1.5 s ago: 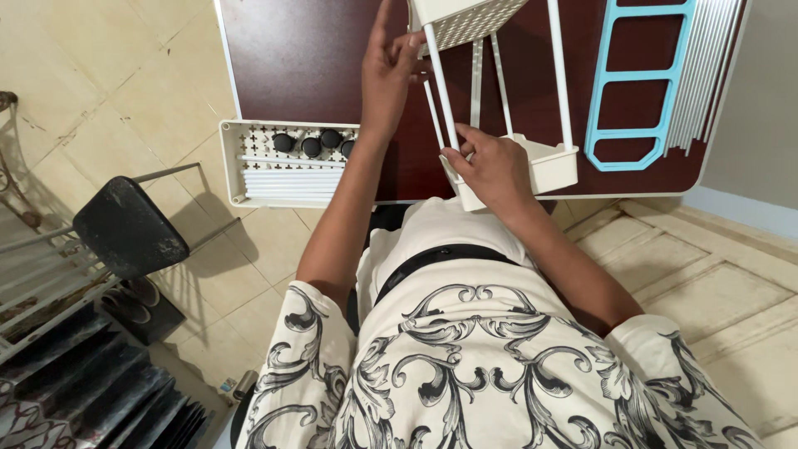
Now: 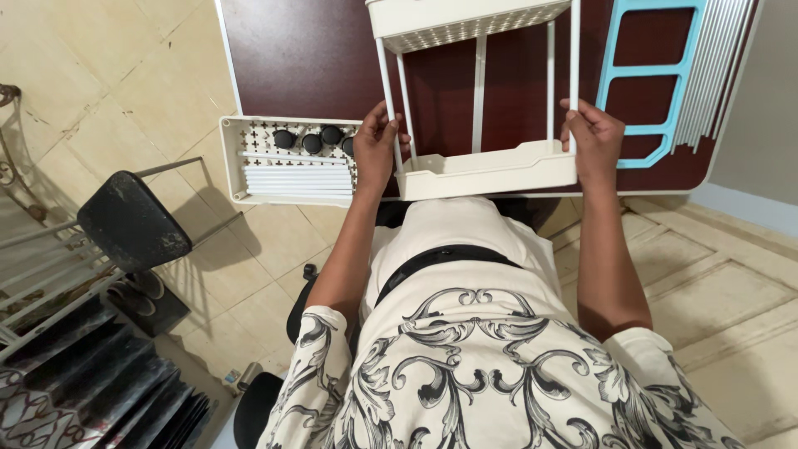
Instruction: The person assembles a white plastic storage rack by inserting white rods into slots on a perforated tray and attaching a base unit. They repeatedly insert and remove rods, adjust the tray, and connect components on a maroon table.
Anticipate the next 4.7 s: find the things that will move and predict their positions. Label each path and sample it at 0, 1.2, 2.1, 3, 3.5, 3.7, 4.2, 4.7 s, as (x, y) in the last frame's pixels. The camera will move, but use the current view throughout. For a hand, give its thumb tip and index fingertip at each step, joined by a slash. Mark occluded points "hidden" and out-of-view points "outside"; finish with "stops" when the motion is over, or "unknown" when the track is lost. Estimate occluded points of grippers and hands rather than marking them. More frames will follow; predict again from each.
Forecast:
white perforated tray: (471, 17) (465, 26) (457, 19) (466, 20) (484, 24) (492, 24) (496, 32) (496, 30)
white perforated tray with upright rods: (486, 173) (471, 173) (464, 167) (464, 169) (488, 172) (488, 172) (494, 173) (487, 171)
white rod: (575, 72) (549, 93) (535, 128) (557, 107) (572, 92) (572, 92) (574, 92) (568, 89)
left hand: (395, 121)/(389, 102) (394, 110)/(379, 79) (448, 40)/outside (402, 63)/(389, 26) (392, 73)/(381, 42) (394, 39)/(390, 6) (402, 20)/(405, 3) (401, 18)/(408, 14)
right hand: (570, 114)/(562, 102) (548, 112)/(550, 99) (536, 25)/(529, 39) (526, 53)/(550, 30) (442, 107)/(448, 91) (420, 130)/(426, 112) (414, 106)/(415, 98) (412, 52)/(407, 62)

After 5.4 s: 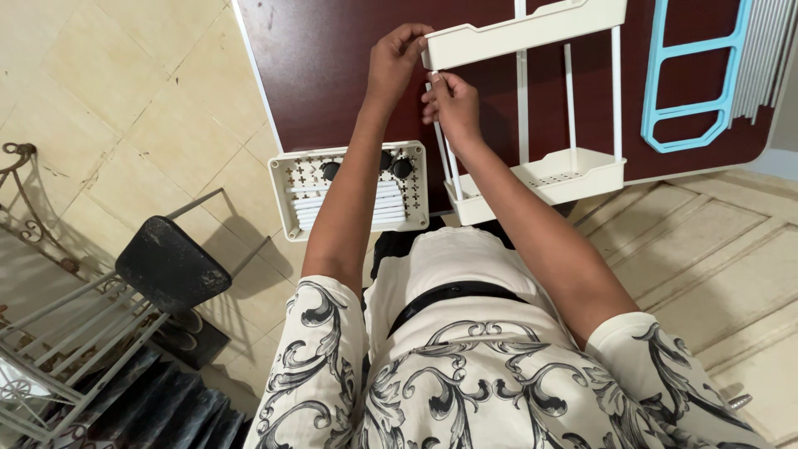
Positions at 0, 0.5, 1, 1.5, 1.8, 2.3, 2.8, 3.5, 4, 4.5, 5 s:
white perforated tray: (524, 32) (514, 36) (503, 45) (496, 61) (478, 59) (417, 46) (386, 49) (359, 37) (326, 138) stops
white perforated tray with upright rods: (535, 187) (514, 208) (514, 208) (514, 208) (514, 208) (514, 208) (514, 208) (514, 208) (514, 208) (503, 200) (492, 203)
white rod: (617, 94) (603, 129) (603, 129) (603, 129) (603, 129) (603, 129) (603, 129) (603, 129) (603, 129) (587, 117) (580, 129)
left hand: (423, 39)/(429, 32) (413, 36)/(420, 33) (403, 46)/(410, 43) (400, 53)/(407, 50) (384, 55)/(390, 44) (354, 82)/(345, 62) (333, 84)/(331, 82) (312, 95)/(320, 85) (368, 114)/(362, 95) (421, 156)/(412, 140) (413, 162)/(410, 154)
right hand: (433, 77)/(424, 82) (453, 72)/(448, 80) (548, 48)/(556, 26) (571, 27)/outside (563, 28)/(570, 11) (499, 53)/(501, 30) (475, 51)/(473, 41) (455, 68)/(446, 57) (484, 89)/(482, 59) (569, 120)/(580, 100) (563, 160)/(568, 163)

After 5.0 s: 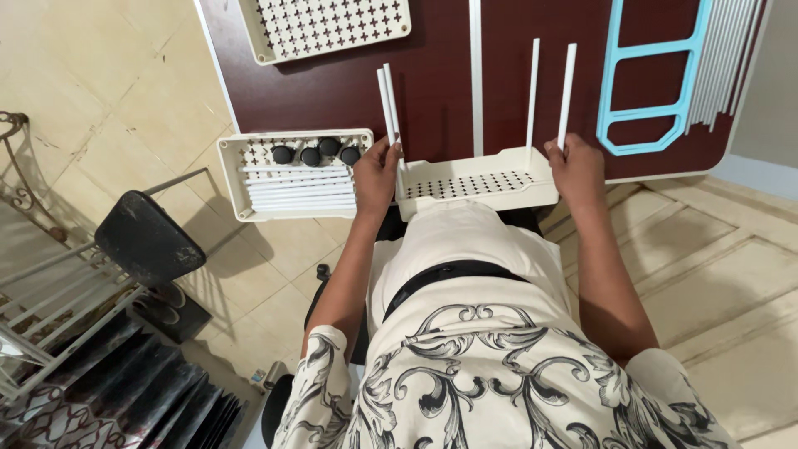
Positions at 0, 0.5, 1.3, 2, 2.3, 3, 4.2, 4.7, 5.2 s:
white perforated tray with upright rods: (478, 185) (461, 119) (459, 162) (459, 176) (462, 174) (455, 177) (444, 173) (443, 173) (437, 170)
white rod: (565, 106) (580, 105) (553, 93) (547, 107) (544, 115) (533, 117) (528, 126) (528, 115) (525, 113)
left hand: (399, 142)/(397, 135) (382, 145)/(380, 135) (374, 143)/(368, 127) (385, 141)/(361, 114) (452, 183)/(448, 154) (450, 184)/(452, 177) (428, 188)/(443, 178) (429, 186)/(446, 174) (424, 185)/(443, 171)
right hand: (549, 144)/(554, 147) (546, 127)/(548, 128) (537, 126)/(539, 118) (537, 124)/(539, 130) (546, 117)/(538, 127) (527, 117)/(519, 119) (526, 120)/(516, 128) (529, 111)/(516, 123) (522, 118)/(514, 121)

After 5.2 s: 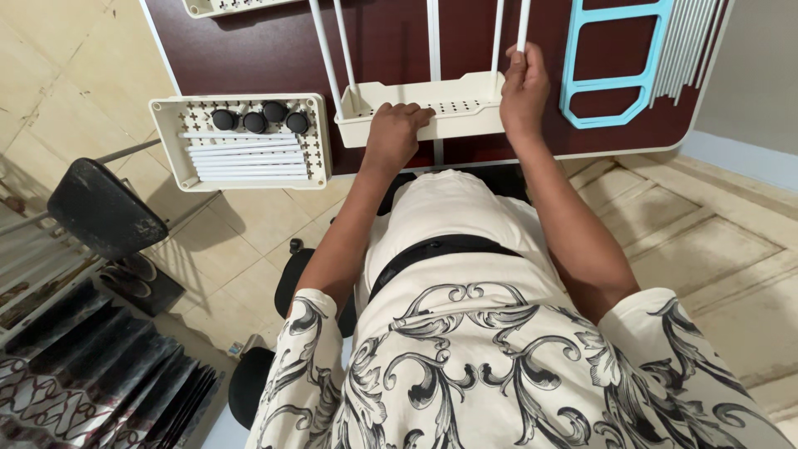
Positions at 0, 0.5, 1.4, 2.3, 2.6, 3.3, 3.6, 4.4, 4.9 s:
white perforated tray with upright rods: (424, 110) (422, 113) (420, 123) (418, 125) (416, 123) (411, 117) (408, 114) (401, 123) (396, 123)
left hand: (409, 128)/(431, 113) (409, 130)/(431, 115) (417, 123)/(433, 116) (414, 123)/(432, 116) (414, 122)/(432, 114) (413, 126)/(426, 116) (438, 120)/(436, 116) (447, 121)/(437, 123) (447, 120)/(437, 122)
right hand: (518, 52)/(508, 56) (524, 46)/(509, 64) (526, 56)/(512, 73) (524, 57)/(509, 73) (509, 65)/(515, 54) (515, 61)/(502, 63) stops

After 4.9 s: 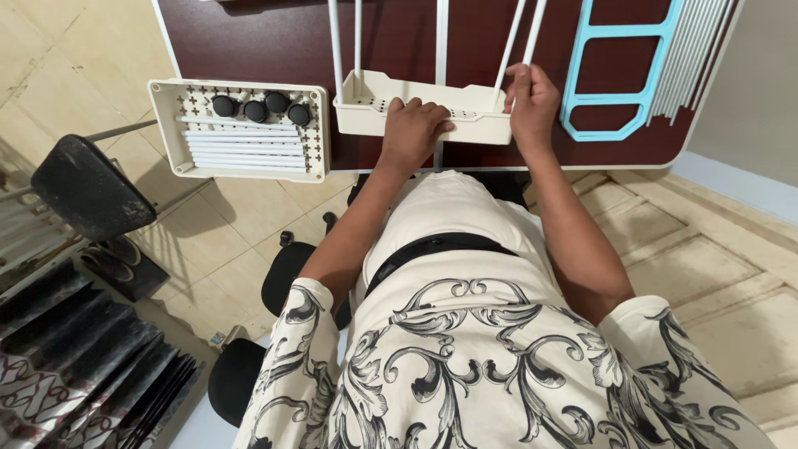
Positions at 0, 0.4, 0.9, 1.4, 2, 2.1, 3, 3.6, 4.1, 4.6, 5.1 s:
white perforated tray with upright rods: (424, 109) (425, 106) (422, 87) (423, 80) (409, 75) (408, 75) (494, 71) stops
white rod: (531, 42) (532, 40) (536, 31) (516, 45) (490, 49) (489, 50) (491, 118) (435, 132) (370, 131) (353, 132) (354, 132)
left hand: (452, 122)/(442, 123) (453, 123)/(443, 124) (442, 131)/(438, 129) (431, 133)/(431, 130) (410, 130)/(423, 120) (415, 129)/(421, 120) (442, 119)/(452, 107) (393, 137)/(400, 125) (331, 132)/(333, 123) (312, 125)/(316, 121) (311, 129)/(311, 128)
right hand: (520, 64)/(505, 75) (527, 56)/(508, 68) (524, 58)/(507, 66) (506, 72)/(494, 78) (490, 90)/(488, 86) (489, 90)/(487, 86) (518, 122)/(524, 109) (477, 141)/(476, 127) (427, 136)/(431, 126) (406, 142)/(408, 132) (406, 143)/(404, 137)

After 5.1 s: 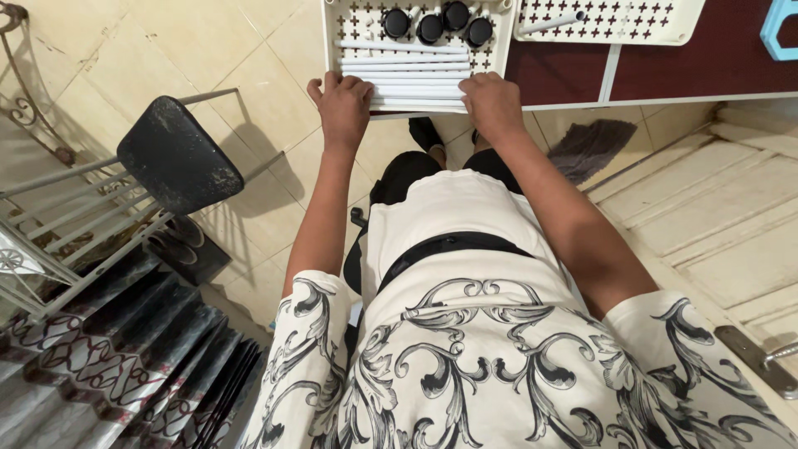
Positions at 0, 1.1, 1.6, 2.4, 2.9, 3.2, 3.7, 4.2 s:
white perforated tray with upright rods: (607, 15) (607, 15) (607, 15) (607, 15) (607, 15) outside outside (573, 64)
white rod: (414, 91) (328, 100) stops
left hand: (368, 92)/(368, 90) (363, 99)/(363, 91) (390, 78)/(392, 65) (437, 58)/(432, 29) (422, 54)/(423, 45) (422, 52)/(425, 48) (424, 35)/(424, 37) (428, 14)/(431, 20)
right hand: (465, 101)/(464, 94) (494, 82)/(495, 63) (516, 67)/(525, 53) (584, 27)/(600, 9) (593, 13)/outside outside unknown

